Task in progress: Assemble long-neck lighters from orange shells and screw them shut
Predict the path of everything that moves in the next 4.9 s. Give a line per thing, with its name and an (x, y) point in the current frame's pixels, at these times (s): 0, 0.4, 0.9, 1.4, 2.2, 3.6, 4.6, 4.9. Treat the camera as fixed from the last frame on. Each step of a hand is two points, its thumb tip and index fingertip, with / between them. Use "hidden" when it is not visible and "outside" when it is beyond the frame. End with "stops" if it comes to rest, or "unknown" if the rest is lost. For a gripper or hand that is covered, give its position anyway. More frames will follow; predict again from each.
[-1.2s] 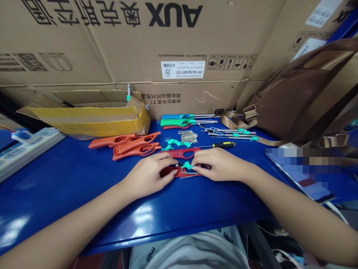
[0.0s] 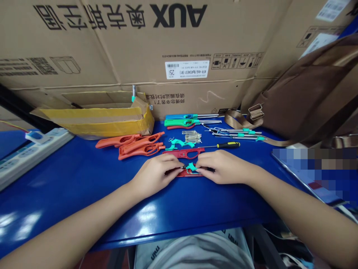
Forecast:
left hand: (180, 169)/(186, 168) (185, 178)/(187, 167) (184, 175)/(188, 169) (183, 175)/(189, 166) (180, 167)/(185, 165) (185, 172)/(186, 173) (187, 182)/(187, 177) (186, 183)/(185, 177)

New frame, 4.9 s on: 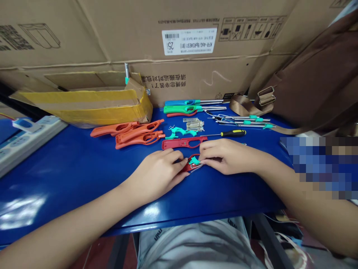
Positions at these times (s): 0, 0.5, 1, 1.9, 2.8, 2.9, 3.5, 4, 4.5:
left hand: (187, 173)/(186, 166) (186, 172)/(188, 166) (182, 169)/(184, 163) (185, 167)/(189, 165) (183, 167)/(188, 168) (183, 166)/(188, 168) (184, 167)/(188, 168) stops
right hand: (203, 161)/(203, 168) (200, 161)/(202, 163) (199, 166)/(197, 165) (203, 161)/(202, 162) (205, 161)/(203, 162) (205, 161)/(203, 162) (206, 160)/(204, 162) (200, 159)/(199, 161) (197, 157)/(199, 160)

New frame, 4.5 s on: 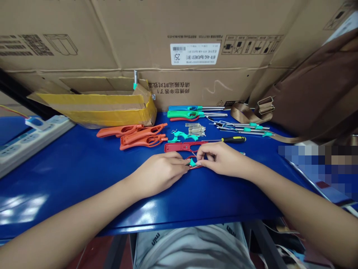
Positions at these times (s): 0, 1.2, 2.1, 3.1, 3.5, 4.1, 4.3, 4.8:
red lighter shell half with metal neck: (191, 166) (184, 164) (183, 163) (188, 164) stops
small silver piezo igniter: hidden hidden (187, 151) (189, 159) stops
left hand: (187, 172)/(191, 173) (191, 130)/(193, 122) (181, 154)/(187, 151) (184, 161)/(191, 160) stops
right hand: (198, 161)/(200, 164) (199, 162)/(202, 162) (200, 159)/(202, 161) (196, 161)/(199, 159) (194, 161)/(198, 159) (195, 161)/(200, 157) (194, 162)/(198, 158) (196, 161)/(197, 162)

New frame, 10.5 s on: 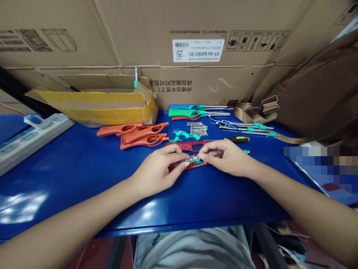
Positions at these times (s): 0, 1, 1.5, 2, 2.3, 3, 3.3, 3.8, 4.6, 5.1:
small silver piezo igniter: (191, 159) (184, 165) (185, 165) (189, 165) (189, 165) (189, 167) (190, 169) (190, 169) hidden hidden
left hand: (187, 163)/(193, 163) (181, 167)/(185, 168) (183, 168)/(187, 168) (184, 169)/(192, 170) (185, 169)/(192, 169) (186, 172)/(188, 168) (189, 174)/(190, 173) (189, 174)/(190, 172) (183, 167)/(196, 165) (183, 167)/(197, 165)
right hand: (198, 158)/(199, 161) (202, 159)/(197, 158) (202, 164)/(196, 161) (201, 162)/(195, 162) (202, 163)/(196, 162) (196, 164)/(195, 161) (197, 167)/(196, 164) (198, 159)/(198, 163) (207, 161)/(203, 162) (206, 159)/(204, 163)

